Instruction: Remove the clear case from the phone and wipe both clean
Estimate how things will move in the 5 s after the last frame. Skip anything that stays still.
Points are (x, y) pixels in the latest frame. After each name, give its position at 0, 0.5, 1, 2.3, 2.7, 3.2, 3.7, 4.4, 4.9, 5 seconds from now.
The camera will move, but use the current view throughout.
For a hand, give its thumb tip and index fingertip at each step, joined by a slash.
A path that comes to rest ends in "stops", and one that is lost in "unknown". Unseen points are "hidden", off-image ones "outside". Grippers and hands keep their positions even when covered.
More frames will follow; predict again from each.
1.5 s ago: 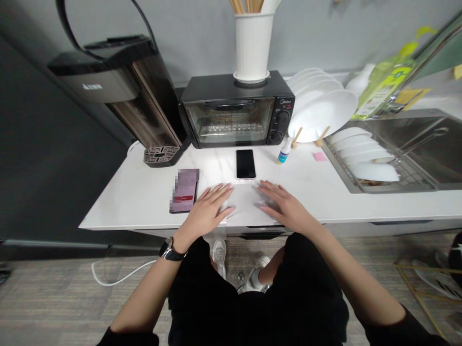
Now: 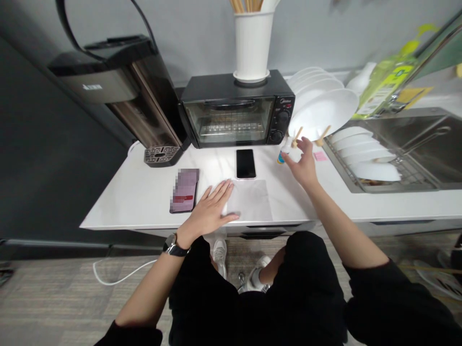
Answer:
small white and blue spray bottle: (284, 152) (260, 219) (290, 220) (256, 206) (255, 200) (260, 204) (261, 198) (261, 191) stops
clear spray bottle cap: (289, 141) (247, 215) hidden hidden hidden hidden hidden hidden hidden hidden
left hand: (239, 217)/(235, 185) (248, 215)/(249, 212) (228, 222)/(219, 240) (239, 198)/(244, 188) (232, 190)/(235, 187) (231, 187)/(234, 186) (236, 191)/(239, 191) stops
right hand: (281, 153)/(299, 137) (250, 225)/(255, 224) (288, 225)/(288, 222) (253, 193)/(242, 193) (249, 188)/(247, 191) (260, 184)/(243, 181) (262, 193)/(244, 186) (255, 193)/(245, 181) (266, 192)/(253, 189) (265, 192)/(251, 187)

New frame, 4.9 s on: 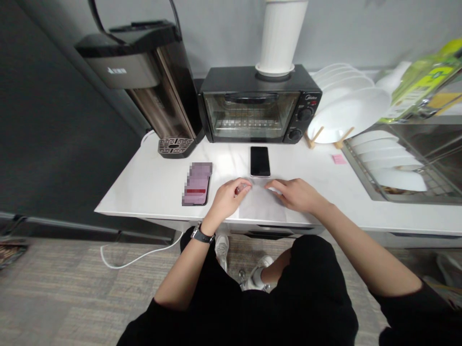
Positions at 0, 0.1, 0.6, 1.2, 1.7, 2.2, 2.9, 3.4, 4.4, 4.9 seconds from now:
small white and blue spray bottle: (275, 191) (274, 191) (274, 195) (287, 185) (301, 174) (312, 148) stops
clear spray bottle cap: hidden hidden hidden hidden (297, 168) (320, 138) stops
clear phone case: (260, 161) (260, 161) (260, 161) (260, 161) (260, 161) (260, 161) (260, 160) (259, 152) (264, 156) (265, 156)
left hand: (249, 188)/(251, 188) (249, 188)/(252, 188) (250, 188)/(252, 188) (271, 205)/(271, 188) (275, 197)/(274, 179) (260, 195)/(264, 188) (270, 163)/(251, 156) (262, 163)/(252, 147) (263, 166)/(263, 147) (263, 168)/(264, 147)
right hand: (279, 192)/(266, 188) (278, 192)/(264, 185) (274, 197)/(264, 193) (268, 211)/(255, 197) (290, 175)/(290, 167) (302, 142)/(307, 143) (269, 153)/(263, 153) (272, 147)/(267, 149) (278, 139)/(274, 153) (273, 145)/(271, 143)

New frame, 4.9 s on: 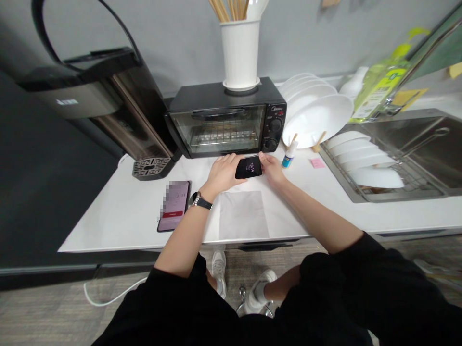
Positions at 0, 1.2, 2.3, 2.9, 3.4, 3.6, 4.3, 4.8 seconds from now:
black smartphone: (245, 168) (249, 170) (244, 159) (244, 157) (217, 147) (233, 152) (243, 172) (240, 175)
clear phone case: (245, 168) (249, 170) (245, 160) (245, 159) (250, 168) (258, 171) (258, 172) (249, 170)
left hand: (245, 180)/(243, 159) (250, 178)/(248, 160) (246, 172)/(240, 142) (250, 168)/(244, 141) (226, 147)/(210, 127) (239, 161)/(231, 140) (249, 184)/(251, 165) (238, 154)/(250, 152)
right hand: (253, 155)/(252, 154) (262, 148)/(256, 161) (257, 147)/(250, 153) (257, 148)/(254, 154) (267, 142)/(260, 150) (269, 141)/(261, 151) (266, 143)/(259, 153) (266, 145)/(257, 153)

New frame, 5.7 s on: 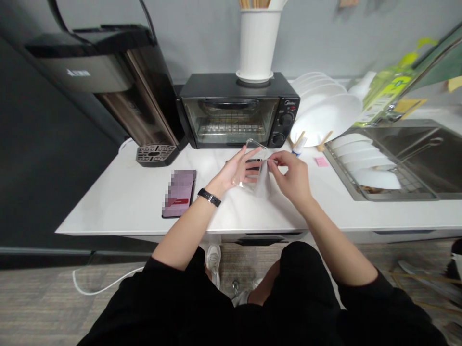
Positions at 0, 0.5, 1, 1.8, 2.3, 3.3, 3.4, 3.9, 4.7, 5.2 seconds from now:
light gray cleaning cloth: (269, 183) (248, 151) (236, 171) (254, 160) (242, 168) (244, 167) (241, 174) (243, 169) (258, 156) (237, 173)
clear phone case: (250, 165) (246, 163) (229, 159) (247, 166) (231, 156) (246, 163) (243, 159) (235, 155) (249, 168) (229, 157)
left hand: (245, 145)/(262, 150) (237, 146)/(255, 150) (218, 142)/(227, 138) (241, 148)/(256, 148) (218, 139)/(229, 134) (239, 146)/(256, 146) (234, 142)/(249, 140) (223, 137)/(237, 134) (248, 145)/(265, 158) (215, 139)/(223, 135)
right hand: (267, 161)/(264, 163) (249, 154)/(239, 150) (238, 173)/(232, 178) (244, 157)/(239, 157) (238, 167)/(235, 169) (239, 161)/(238, 162) (233, 170)/(234, 171) (237, 165)/(239, 169) (253, 150)/(249, 150) (232, 172)/(233, 172)

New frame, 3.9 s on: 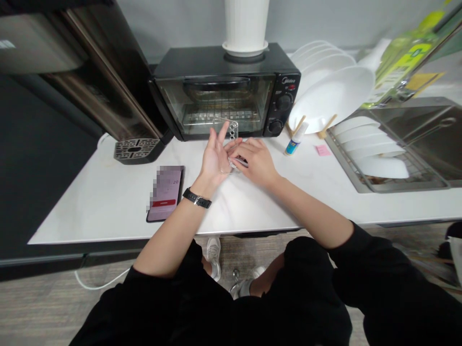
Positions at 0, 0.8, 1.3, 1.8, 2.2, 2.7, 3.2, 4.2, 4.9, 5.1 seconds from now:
light gray cleaning cloth: (236, 162) (252, 147) (229, 168) (245, 147) (250, 145) (229, 168) (242, 154) (232, 167) (249, 146) (252, 141)
clear phone case: (227, 147) (242, 162) (219, 150) (239, 153) (244, 161) (221, 150) (233, 153) (219, 148) (240, 152) (242, 154)
left hand: (210, 126)/(227, 122) (240, 135)/(261, 149) (201, 129)/(212, 124) (229, 132)/(241, 127) (238, 137)/(257, 143) (206, 132)/(217, 128) (222, 132)/(233, 128) (202, 128)/(213, 122) (231, 131)/(238, 127) (234, 132)/(246, 131)
right hand: (229, 159)/(231, 163) (245, 141)/(242, 141) (223, 167)/(225, 167) (243, 145)/(242, 148) (244, 142)/(240, 140) (222, 171)/(226, 170) (238, 151)/(237, 154) (227, 167)/(230, 169) (242, 142)/(242, 146) (246, 136)/(245, 140)

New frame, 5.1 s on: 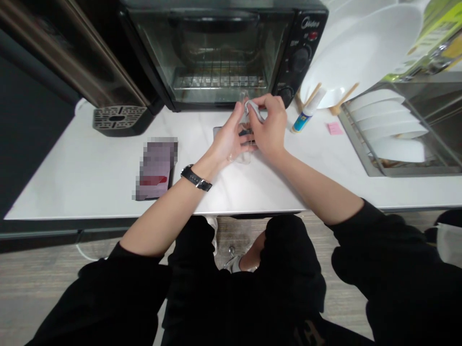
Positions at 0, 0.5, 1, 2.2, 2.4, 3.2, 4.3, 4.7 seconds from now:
light gray cleaning cloth: (256, 111) (257, 110) (233, 144) (259, 132) (241, 155) (247, 142) (240, 165) (246, 148)
clear phone case: (243, 128) (245, 131) (217, 109) (244, 161) (239, 152) (233, 144) (226, 143) (233, 145)
left hand: (235, 98)/(249, 100) (240, 101)/(258, 109) (200, 84)/(216, 75) (242, 127)/(263, 139) (230, 124)/(252, 121) (220, 115)/(236, 108) (209, 118)/(230, 111) (219, 118)/(238, 113)
right hand: (248, 104)/(248, 111) (249, 105)/(248, 110) (221, 146)/(223, 147) (247, 130)/(246, 126) (235, 158)/(230, 152) (239, 141)/(236, 137) (230, 168)/(228, 167) (238, 147)/(241, 146)

